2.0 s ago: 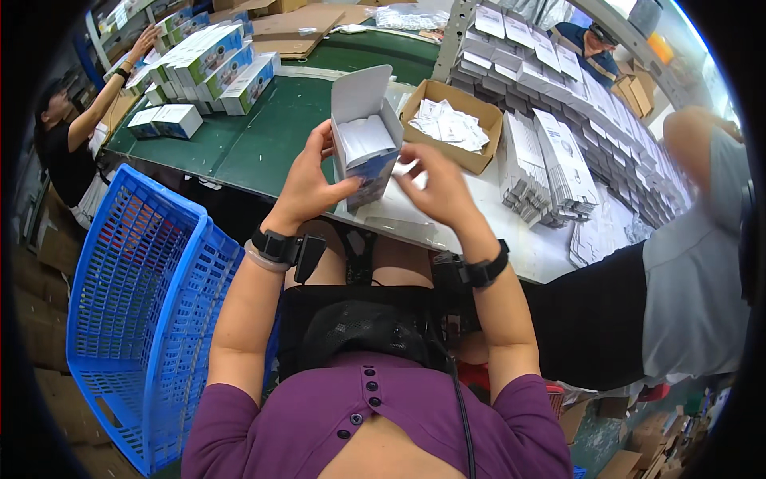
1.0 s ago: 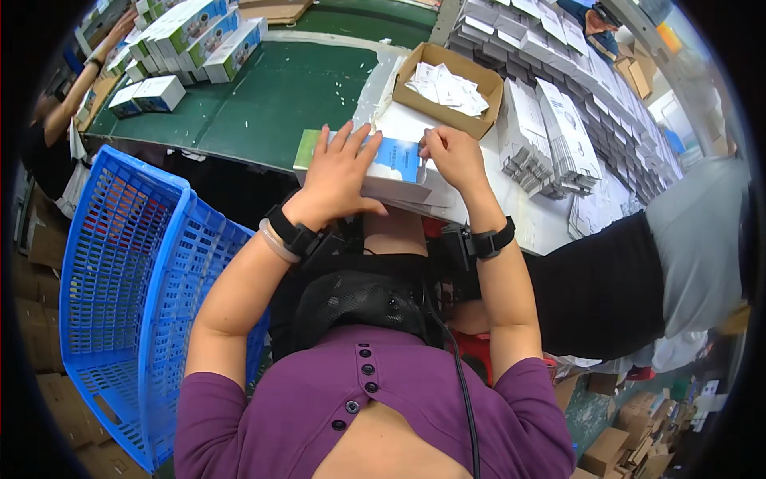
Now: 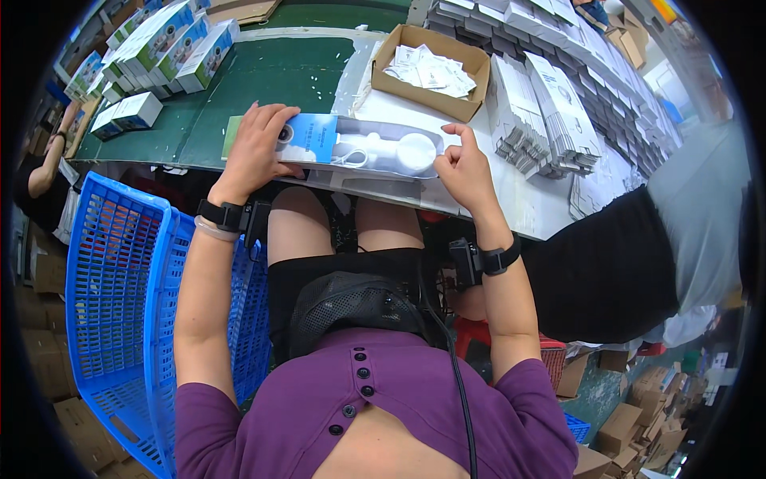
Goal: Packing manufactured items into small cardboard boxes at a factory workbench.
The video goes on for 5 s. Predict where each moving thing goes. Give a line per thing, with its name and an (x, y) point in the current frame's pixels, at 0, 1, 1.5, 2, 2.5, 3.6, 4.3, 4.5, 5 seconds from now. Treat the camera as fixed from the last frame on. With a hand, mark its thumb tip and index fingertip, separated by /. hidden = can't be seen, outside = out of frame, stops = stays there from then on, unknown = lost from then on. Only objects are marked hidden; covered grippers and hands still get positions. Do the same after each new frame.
blue and green printed product box: (283, 139) (307, 138) (313, 139) (308, 142) stops
small white paper leaflet: hidden hidden (438, 79) (404, 92) (391, 123) hidden hidden hidden hidden
left hand: (295, 169)/(298, 110) (347, 160)/(332, 106) (380, 145)/(354, 106) (378, 166)/(355, 108) (376, 173)/(356, 108) (375, 176)/(355, 109) (373, 177)/(354, 108) stops
right hand: (443, 159)/(447, 134) (442, 118)/(439, 107) (433, 89)/(450, 86) (422, 101)/(417, 95) (419, 126)/(408, 116) (627, 478)/(629, 462) outside outside (417, 126)/(411, 117)

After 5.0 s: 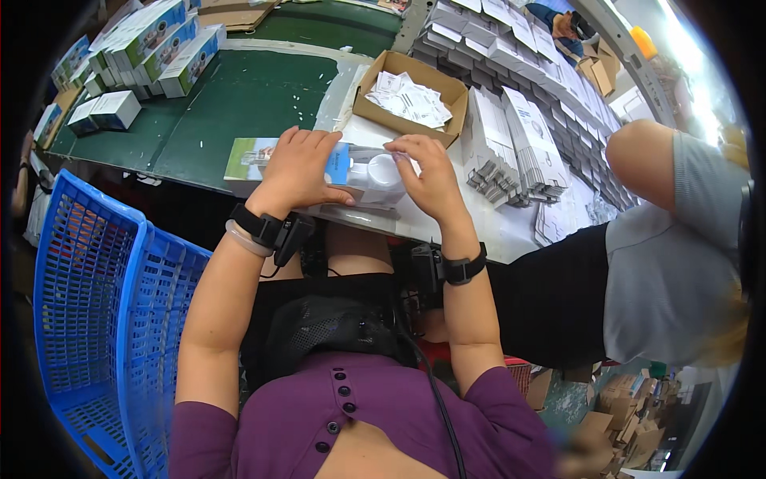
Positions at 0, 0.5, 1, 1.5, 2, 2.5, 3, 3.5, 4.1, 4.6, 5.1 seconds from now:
blue and green printed product box: (288, 165) (292, 156) (292, 160) (296, 157) (334, 101) (312, 122) (338, 154) (341, 157) (339, 166) (343, 162) (341, 168)
clear plastic tray with white device: (376, 175) (374, 175) (371, 179) (376, 171) (337, 104) (320, 117) (344, 129) hidden hidden hidden hidden
left hand: (346, 200)/(340, 133) (349, 197)/(342, 132) (349, 198)/(337, 136) (340, 193)/(339, 136) (336, 111)/(292, 85) (279, 91)/(315, 71) (308, 109)/(327, 77) (329, 117)/(341, 92) (348, 134)/(343, 116) (346, 114)/(339, 100) (350, 123)/(339, 108)
right hand: (400, 154)/(395, 145) (375, 149)/(375, 146) (369, 157)/(371, 155) (371, 202)/(404, 165) (362, 129)/(403, 89) (344, 106)/(334, 96) (383, 112)/(359, 93) (362, 119)/(360, 96) (365, 138)/(353, 111) (400, 95)/(348, 101) (386, 109)/(356, 109)

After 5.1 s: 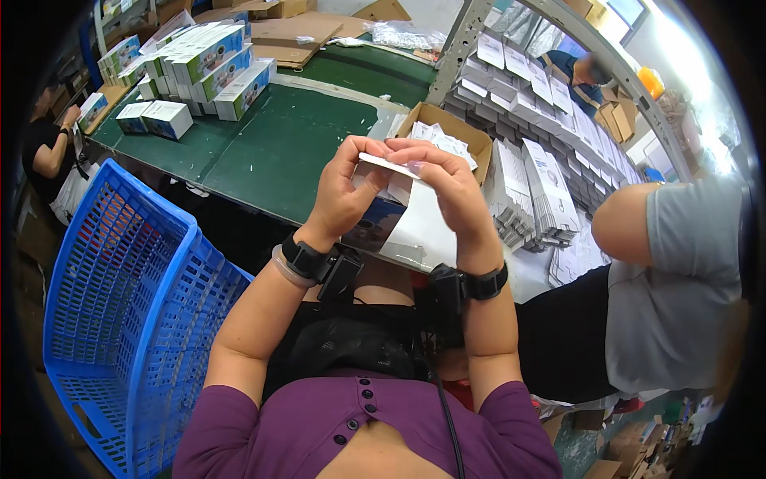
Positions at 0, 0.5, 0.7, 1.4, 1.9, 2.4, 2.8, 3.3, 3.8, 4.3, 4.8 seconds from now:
right hand: (419, 160)/(395, 158) (401, 181)/(400, 177) (401, 177)/(408, 171) (401, 179)/(407, 171) (401, 179)/(409, 170) (421, 150)/(417, 136) (414, 190)/(407, 152) (413, 183)/(400, 165) (381, 201)/(380, 173) (383, 208)/(375, 186) (371, 207)/(374, 188)

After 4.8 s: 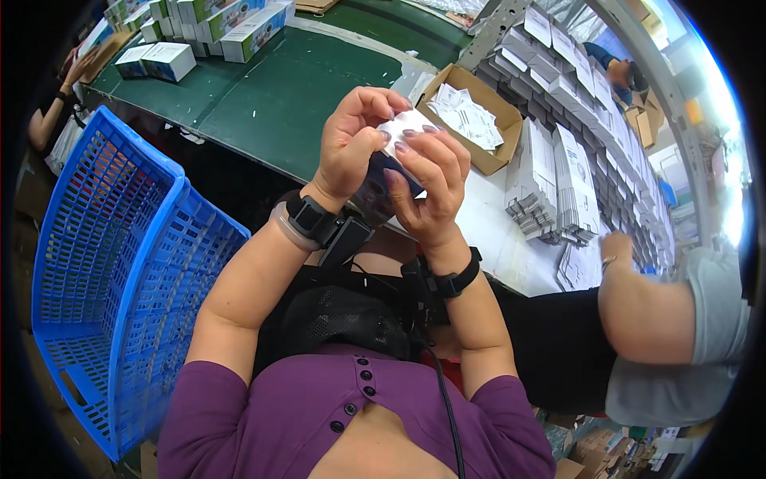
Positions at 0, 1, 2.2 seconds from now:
left hand: (379, 134)/(387, 113) (399, 144)/(411, 105) (393, 182)/(400, 122)
right hand: (389, 170)/(397, 149) (395, 171)/(416, 122) (400, 174)/(416, 128)

